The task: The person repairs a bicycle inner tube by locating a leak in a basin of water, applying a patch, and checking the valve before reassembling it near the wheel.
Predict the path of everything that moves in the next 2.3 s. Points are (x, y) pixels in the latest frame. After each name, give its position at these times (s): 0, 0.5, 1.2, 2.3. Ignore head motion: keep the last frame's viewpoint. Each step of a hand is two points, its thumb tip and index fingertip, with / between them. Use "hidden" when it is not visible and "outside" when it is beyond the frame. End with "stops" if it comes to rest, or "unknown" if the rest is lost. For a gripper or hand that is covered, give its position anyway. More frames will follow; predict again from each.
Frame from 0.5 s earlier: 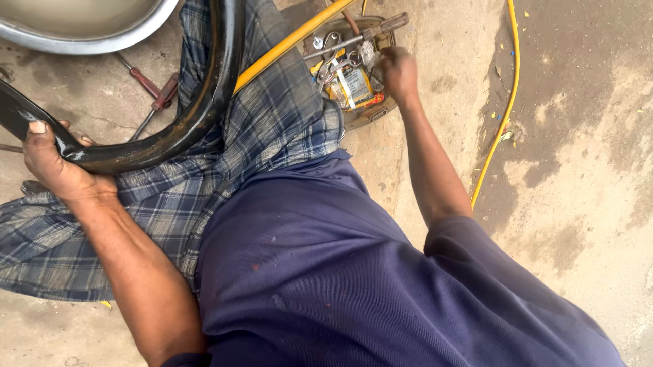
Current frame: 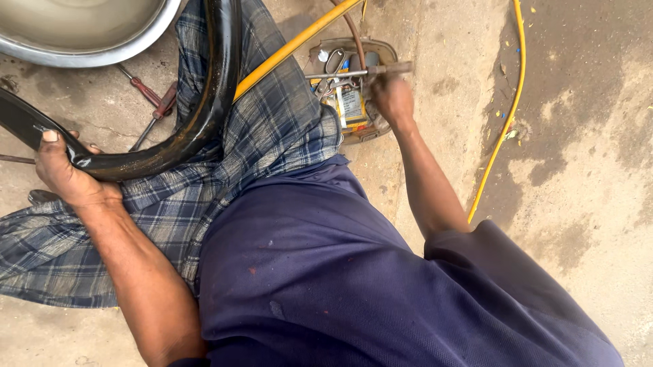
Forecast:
black bicycle inner tube: (186, 141) (190, 133) (189, 131) (197, 124)
wooden-handled metal tool: (365, 71) (358, 88) (365, 120) (365, 120)
left hand: (48, 134)/(59, 134) (47, 126)/(57, 126) (42, 116)/(60, 120) (44, 112)/(53, 116)
right hand: (374, 82)/(376, 88) (365, 70)/(380, 80) (392, 80)/(392, 75) (370, 60)/(369, 57)

